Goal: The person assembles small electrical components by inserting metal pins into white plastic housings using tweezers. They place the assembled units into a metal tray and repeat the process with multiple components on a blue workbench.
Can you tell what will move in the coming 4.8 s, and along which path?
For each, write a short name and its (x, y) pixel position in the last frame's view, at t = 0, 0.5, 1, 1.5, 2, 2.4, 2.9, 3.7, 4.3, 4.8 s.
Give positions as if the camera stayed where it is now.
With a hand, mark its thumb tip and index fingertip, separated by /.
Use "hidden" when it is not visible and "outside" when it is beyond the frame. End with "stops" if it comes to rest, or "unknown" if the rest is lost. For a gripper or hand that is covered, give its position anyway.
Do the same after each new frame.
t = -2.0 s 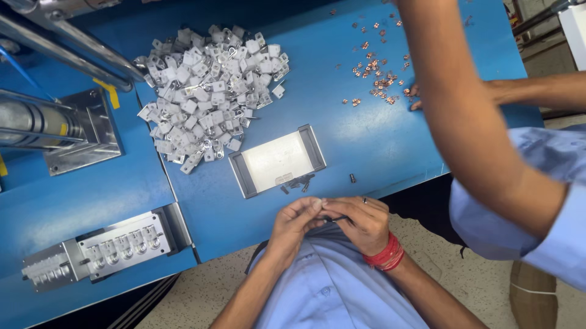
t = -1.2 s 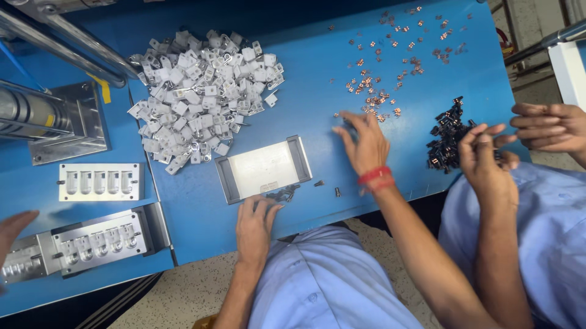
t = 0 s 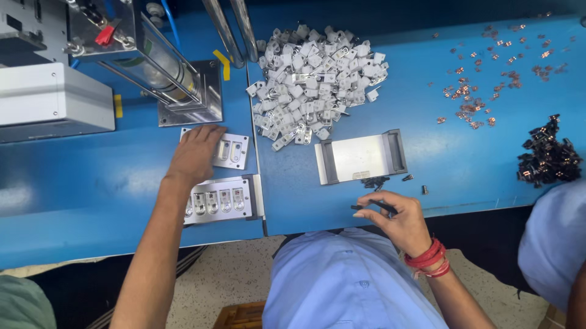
black tweezers: (380, 207) (423, 218) (466, 213) (438, 209) (401, 200) (416, 199) (428, 219) (399, 214) (475, 202) (428, 180)
five-slot metal tray: (215, 149) (249, 142) (369, 156) (363, 160) (363, 160) (363, 160) (363, 160) (363, 160) (377, 157) (371, 155)
white plastic housing: hidden hidden hidden (345, 129) (364, 209) (383, 215) (379, 209) (355, 191) (347, 158) (347, 158)
small black pin piece: (356, 207) (398, 217) (440, 214) (411, 204) (374, 203) (380, 220) hidden hidden hidden hidden
left hand: (206, 160)/(221, 130) (267, 170)/(256, 119) (402, 182)/(399, 128) (350, 131)/(351, 119) (370, 206)/(380, 194) (397, 224)/(398, 205) (394, 212)/(395, 197) (357, 194)/(365, 178) (373, 180)/(347, 136) (390, 193)/(387, 181)
right hand: (358, 215)/(360, 202) (398, 222)/(401, 211) (445, 220)/(444, 209) (416, 211)/(419, 203) (370, 211)/(382, 204) (392, 217)/(401, 208) (430, 230)/(431, 221) (397, 227)/(399, 216) (457, 203)/(456, 194) (418, 180)/(421, 169)

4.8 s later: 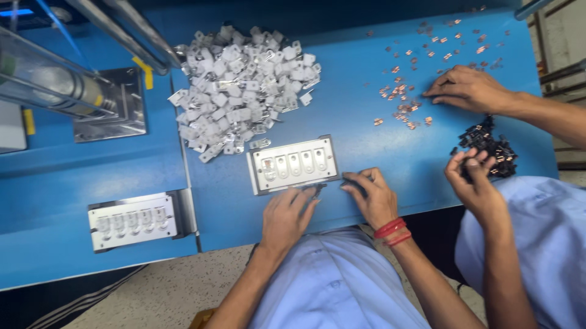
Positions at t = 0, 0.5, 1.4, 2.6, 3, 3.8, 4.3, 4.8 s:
black tweezers: (355, 186) (337, 218) (339, 209) (310, 231) (326, 225) (374, 197) (335, 217) (323, 212)
white plastic housing: hidden (227, 153) (312, 216) (289, 212) (281, 177) (286, 165) stops
white plastic housing: hidden hidden (208, 163) (208, 163) (208, 163) (217, 157) (263, 213) (291, 215)
small black pin piece: (344, 181) (327, 214) (325, 208) hidden hidden hidden hidden hidden
small black pin piece: (365, 194) (365, 194) (365, 194) (365, 194) (365, 194) (366, 189) (318, 214) (313, 205)
left hand: (313, 202)/(310, 190) (231, 160)/(224, 146) (319, 230)/(323, 202) (286, 221)/(300, 203) (284, 192)/(279, 173) (227, 159)/(209, 152) (272, 222)/(267, 201) (297, 220)/(299, 201)
right hand: (346, 186)/(349, 174) (318, 221)/(324, 211) (314, 226)/(327, 217) (310, 241)/(309, 233) (326, 232)/(328, 222) (364, 198)/(369, 188) (319, 221)/(318, 213) (307, 217)/(306, 210)

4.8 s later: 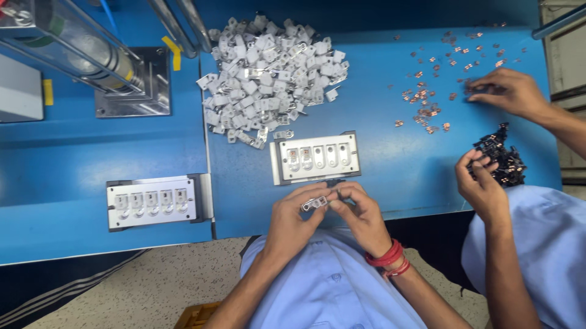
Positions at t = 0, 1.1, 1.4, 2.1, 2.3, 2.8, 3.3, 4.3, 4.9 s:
black tweezers: (348, 201) (376, 209) (390, 212) (408, 141) (405, 164) (408, 168) (404, 197) (367, 212) (344, 224)
white plastic housing: (315, 203) (316, 154) stops
white plastic housing: (283, 134) (283, 134) (283, 134) (283, 134) (283, 134) (283, 134) (283, 134) (286, 135) (265, 168)
small black pin piece: hidden hidden hidden (322, 192) (321, 189) (323, 203) (314, 210) (347, 216) (322, 229)
left hand: (323, 207)/(327, 188) (318, 162)/(315, 137) (319, 197)/(334, 182) (317, 198)/(318, 186) (315, 197)/(315, 192) (324, 207)/(327, 200) (310, 207)/(311, 206) (276, 153)/(294, 131) (260, 174)/(262, 161)
right hand: (332, 206)/(331, 198) (376, 213)/(381, 205) (379, 208)/(375, 201) (385, 146)/(397, 143) (385, 168)/(393, 162) (409, 166)/(395, 169) (388, 192)/(395, 185) (346, 228)/(355, 214) (318, 239)/(332, 226)

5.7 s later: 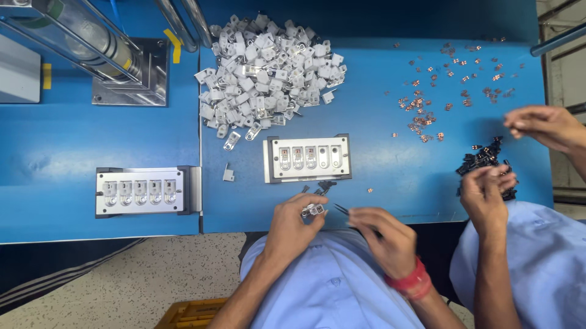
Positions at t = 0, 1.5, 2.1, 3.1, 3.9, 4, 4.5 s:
black tweezers: (353, 218) (403, 200) (361, 207) (303, 209) (358, 211) (358, 216) (349, 209)
white plastic housing: (313, 210) (324, 155) stops
white plastic housing: (228, 174) (228, 174) (228, 174) (230, 174) (308, 203) (310, 203) (309, 196)
small black pin piece: (305, 189) (305, 189) (329, 213) (290, 210) hidden hidden hidden
left hand: (323, 214)/(323, 200) (313, 192)/(305, 184) (327, 208)/(332, 203) (226, 183)/(223, 165) (321, 204)/(322, 190) (324, 203)/(324, 188) (316, 219)/(321, 183)
right hand: (352, 224)/(353, 218) (392, 196)/(393, 187) (344, 212)/(342, 206) (281, 219)/(283, 206) (345, 209)/(346, 202) (355, 220)/(359, 214) (332, 211)/(331, 195)

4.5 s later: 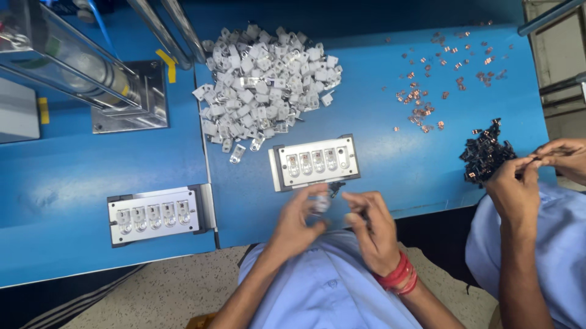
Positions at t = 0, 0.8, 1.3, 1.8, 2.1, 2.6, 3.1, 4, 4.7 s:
black tweezers: (364, 214) (390, 181) (411, 192) (457, 138) (424, 152) (401, 181) (371, 216) (397, 176) (370, 205)
five-slot metal tray: (318, 162) (268, 176) (87, 212) (96, 218) stops
small black pin piece: hidden hidden hidden hidden hidden hidden (339, 210) (381, 180) (380, 167)
bunch of small copper contacts: hidden hidden hidden (459, 133) (382, 145) (376, 142) stops
left hand: (332, 227)/(333, 190) (268, 190)/(263, 178) (61, 231)/(67, 224) (159, 218)/(151, 214) (302, 211)/(301, 197) (333, 202)/(331, 195) (331, 207)/(338, 207) (352, 193)/(341, 187) (341, 198)/(345, 202)
right hand: (347, 218)/(345, 202) (369, 182)/(374, 164) (397, 189)/(399, 180) (456, 141)/(463, 128) (420, 155)/(422, 143) (367, 205)/(370, 187) (355, 213)/(354, 208) (384, 186)/(386, 170) (358, 206)/(355, 193)

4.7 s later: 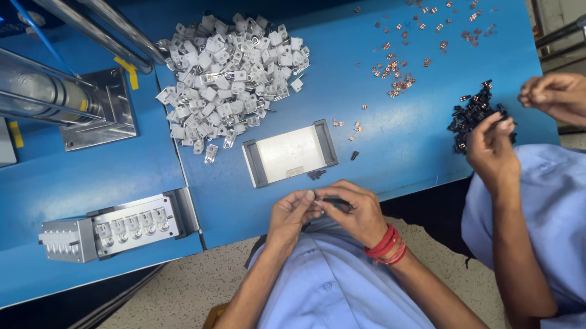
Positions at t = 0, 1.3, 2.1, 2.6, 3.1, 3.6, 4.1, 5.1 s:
black tweezers: (336, 202) (339, 213) (365, 209) (384, 128) (351, 210) (348, 204) (374, 137) (305, 213)
small black pin piece: (315, 198) (364, 167) stops
small black pin piece: hidden (313, 199) (334, 200) (346, 182) stops
small black pin piece: hidden (304, 184) (304, 184) (304, 188) (321, 204) (325, 208) (352, 194) hidden
left hand: (310, 195)/(317, 198) (302, 197)/(311, 193) (331, 197)/(333, 199) (318, 195)/(314, 185) (311, 204)/(315, 196) (326, 205)/(322, 186) (321, 186)/(318, 181) (179, 197)/(179, 173)
right hand: (323, 204)/(319, 191) (326, 211)/(322, 195) (339, 206)/(346, 193) (366, 128)/(371, 114) (330, 206)/(332, 198) (330, 213)/(336, 198) (359, 141)/(366, 132) (287, 222)/(287, 208)

